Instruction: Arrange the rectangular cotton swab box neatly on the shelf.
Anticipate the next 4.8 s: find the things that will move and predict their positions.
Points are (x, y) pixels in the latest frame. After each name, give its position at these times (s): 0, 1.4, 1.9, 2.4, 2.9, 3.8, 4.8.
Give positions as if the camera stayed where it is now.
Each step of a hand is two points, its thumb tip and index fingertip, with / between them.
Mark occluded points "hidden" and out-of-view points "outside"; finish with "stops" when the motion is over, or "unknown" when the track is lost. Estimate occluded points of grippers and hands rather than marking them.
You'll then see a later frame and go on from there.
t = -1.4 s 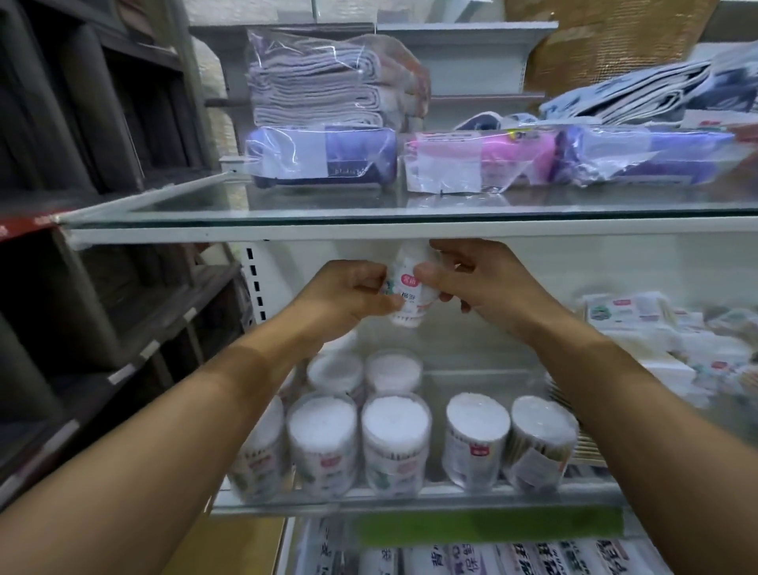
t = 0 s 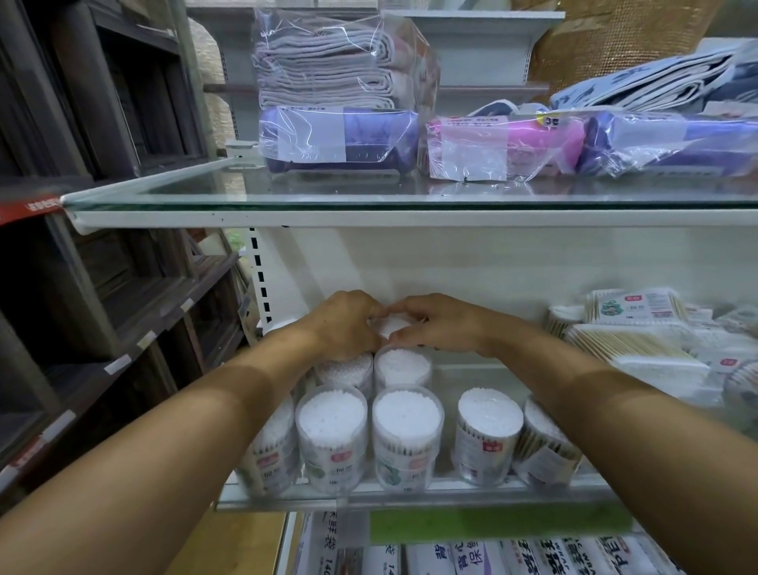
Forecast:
clear round cotton swab tub: hidden outside outside outside outside outside (517, 318)
left hand: (388, 339)/(393, 319) (671, 323)/(677, 287) outside outside outside outside/(734, 300) (511, 323)/(484, 246)
right hand: (389, 338)/(382, 314) (663, 335)/(654, 293) outside outside outside outside (507, 284)/(524, 230)

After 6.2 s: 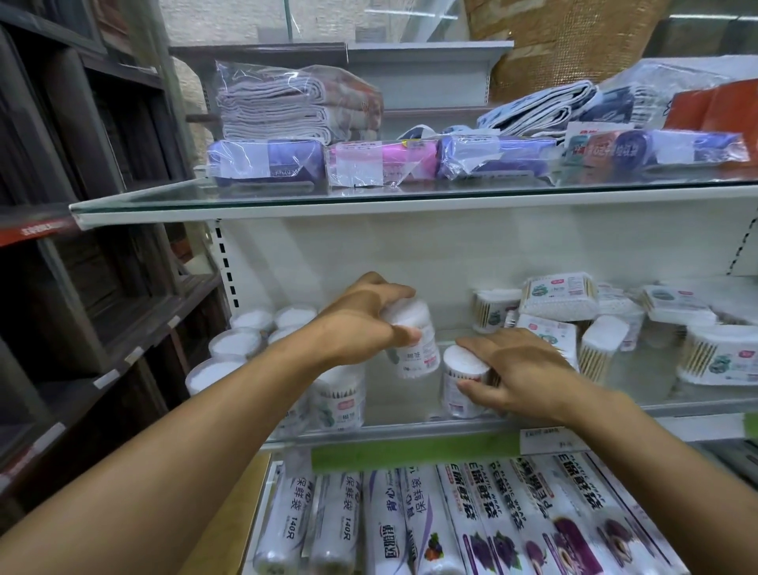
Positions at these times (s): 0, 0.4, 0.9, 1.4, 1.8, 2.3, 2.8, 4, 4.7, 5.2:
clear round cotton swab tub: (411, 339) (401, 385) (396, 385) (392, 392) (399, 377) stops
small round swab pack with red logo: (465, 382) (474, 382) (471, 381) (478, 367) stops
rectangular cotton swab pack: (548, 338) (548, 338) (548, 338) (548, 338) (548, 338) (548, 338) (560, 343) (637, 305) (674, 364) (663, 363)
rectangular cotton swab pack: (602, 347) (602, 347) (602, 347) (602, 347) (602, 347) (602, 347) (602, 347) (602, 347) (644, 338) (672, 332)
left hand: (419, 329)/(415, 284) (416, 381)/(421, 327) (397, 387)/(402, 317) (367, 404)/(380, 329) (435, 394)/(430, 305) (559, 319)/(554, 306) (547, 333)/(541, 328) (618, 314)/(608, 276) (662, 360)/(676, 337) (622, 346)/(631, 313)
right hand: (455, 379)/(453, 335) (466, 380)/(463, 333) (456, 366)/(456, 314) (394, 391)/(386, 352) (459, 368)/(446, 332) (627, 359)/(614, 330) (602, 355)/(589, 342) (669, 316)/(698, 278) (699, 375)/(683, 351) (696, 348)/(674, 302)

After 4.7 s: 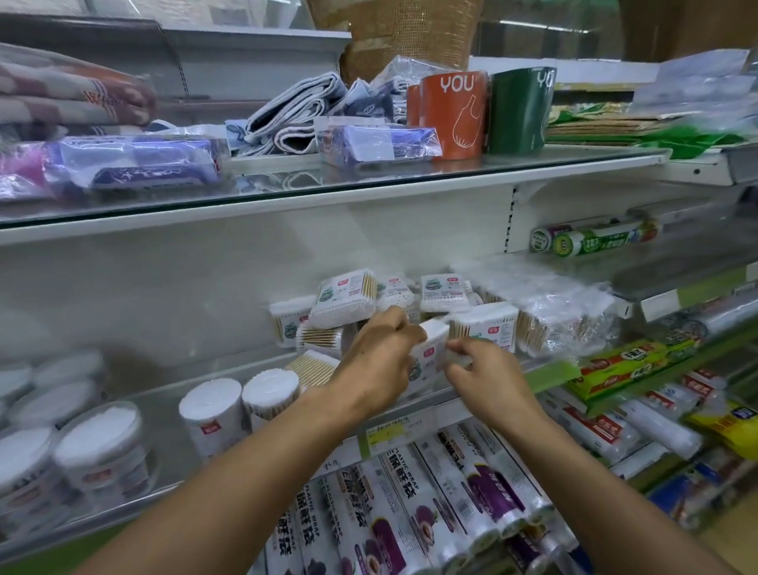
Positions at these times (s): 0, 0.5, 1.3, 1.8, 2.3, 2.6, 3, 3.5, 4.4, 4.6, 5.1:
rectangular cotton swab pack: (426, 356) (416, 357) (405, 374) stops
rectangular cotton swab pack: (378, 345) (381, 340) (385, 335) (389, 336) (387, 309) (389, 296) (382, 292) (382, 291) (384, 350) (381, 346) (392, 344)
rectangular cotton swab pack: (314, 371) (314, 371) (314, 371) (314, 371) (314, 371) (314, 371) (314, 371) (314, 371) (314, 371) (333, 391) (340, 377)
left hand: (413, 355)/(426, 329) (375, 348)/(385, 312) (368, 351)/(379, 332) (377, 349)/(381, 331) (356, 311)/(359, 295) (356, 305)/(358, 284) (366, 277)/(356, 268) (359, 296)/(362, 261) (328, 347)/(333, 332) (348, 367)/(325, 354) (353, 391)/(330, 351)
right hand: (447, 361)/(442, 338) (442, 337)/(423, 295) (415, 371)/(391, 344) (418, 330)/(400, 308) (435, 282)/(430, 253) (408, 298)/(403, 266) (408, 317)/(393, 290) (405, 277)/(407, 240) (393, 341)/(382, 340) (378, 349)/(375, 333) (402, 384)/(371, 318)

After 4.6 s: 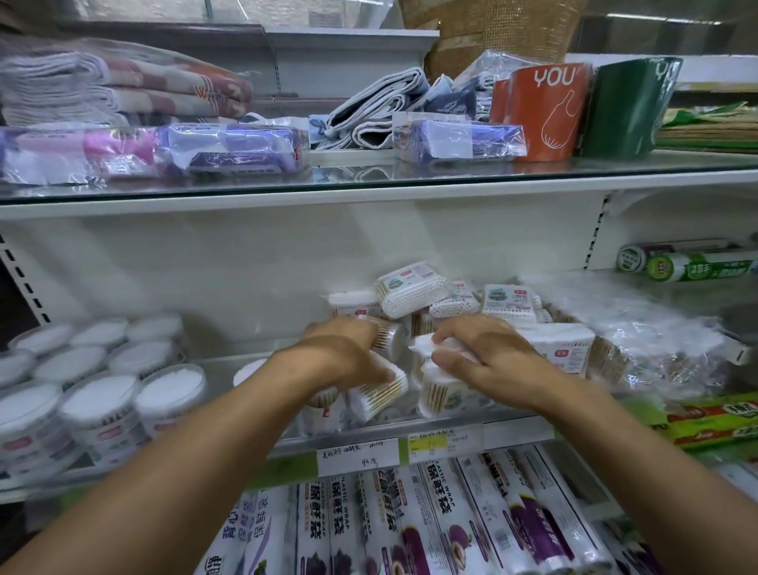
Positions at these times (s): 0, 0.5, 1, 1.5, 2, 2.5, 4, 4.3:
rectangular cotton swab pack: (455, 388) (455, 382) (431, 387) stops
rectangular cotton swab pack: (379, 389) (389, 375) (364, 284) (384, 276) (425, 290) (435, 324) (413, 326) (413, 326)
small round swab pack with red logo: (386, 337) (386, 337) (386, 337) (386, 337) (386, 337) hidden (339, 304) (313, 272)
left hand: (397, 367)/(376, 350) (399, 392)/(381, 348) (357, 272)/(380, 282) (392, 270)/(412, 270) (419, 307)/(417, 277) (411, 339)/(418, 310) (341, 326)/(357, 299) (328, 278)/(328, 254)
right hand: (431, 353)/(429, 336) (451, 394)/(427, 321) (423, 402)/(402, 327) (457, 285)/(447, 260) (453, 283)/(444, 257) (459, 328)/(452, 311) (417, 274)/(404, 259) (325, 299)/(323, 246)

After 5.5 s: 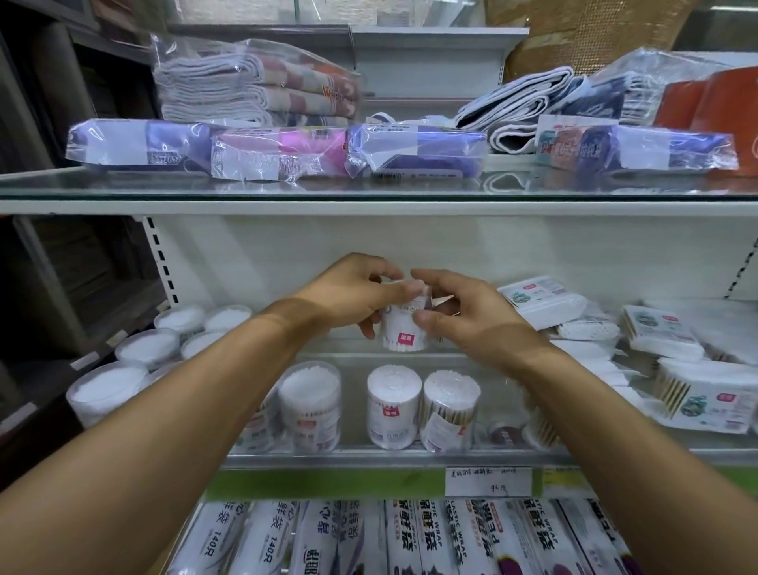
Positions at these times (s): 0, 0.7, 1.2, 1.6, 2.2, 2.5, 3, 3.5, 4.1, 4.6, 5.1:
small round swab pack with red logo: (405, 318) (407, 283) (395, 341) (394, 353) (401, 359) stops
rectangular cotton swab pack: (541, 302) (541, 302) (541, 302) (541, 302) (541, 302) (541, 302) (540, 304) (544, 284) (512, 297) (497, 315) (515, 342)
left hand: (423, 281)/(413, 288) (394, 283)/(403, 274) (387, 363)/(403, 331) (381, 376)/(397, 344) (415, 304)/(429, 290) (489, 298)/(492, 284) (524, 292)/(498, 307) (539, 297)/(514, 267) (500, 314)/(487, 285) (485, 324)/(477, 294) (492, 357)/(494, 330)
right hand: (415, 310)/(411, 265) (420, 278)/(438, 249) (382, 345)/(388, 325) (386, 352)/(383, 338) (434, 313)/(428, 290) (571, 273)/(557, 260) (613, 289)/(600, 277) (596, 293)/(586, 273) (609, 341)/(596, 334) (597, 356)/(583, 357) (587, 354)/(573, 352)

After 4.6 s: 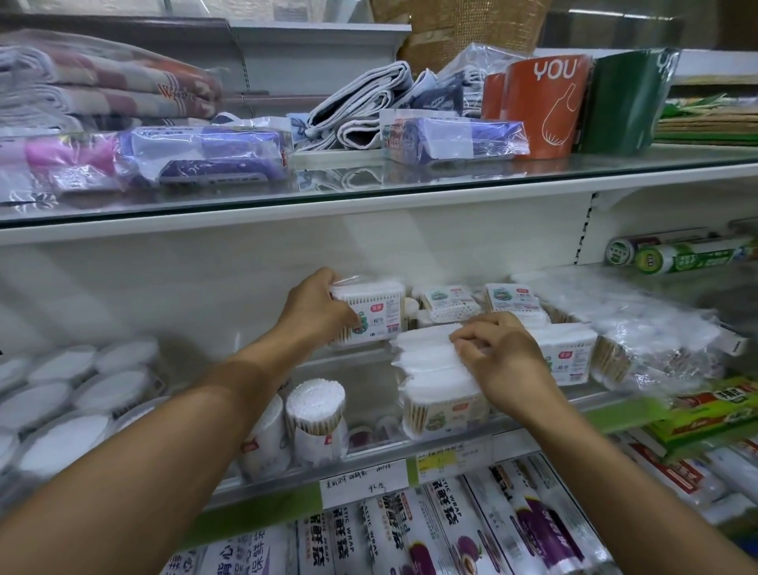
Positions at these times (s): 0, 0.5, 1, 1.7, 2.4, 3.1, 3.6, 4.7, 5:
rectangular cotton swab pack: (370, 312) (395, 334) (415, 325) (409, 320) stops
small round swab pack with red logo: (410, 308) (410, 308) (410, 308) (402, 302) (405, 302) (393, 270) (383, 258) (293, 348) (305, 357)
left hand: (358, 322)/(348, 294) (371, 354)/(372, 326) (392, 336)/(416, 337) (371, 309)/(390, 303) (401, 302)/(420, 305) (377, 279)/(400, 244) (379, 238)/(388, 242) (332, 333)/(318, 320) (339, 363)/(313, 357)
right hand: (458, 338)/(448, 340) (450, 337)/(439, 337) (445, 337)/(437, 335) (447, 338)/(440, 333) (448, 337)/(439, 331) (455, 328)/(446, 322) (423, 263)/(427, 240) (316, 340)/(315, 307) (323, 352)/(315, 341)

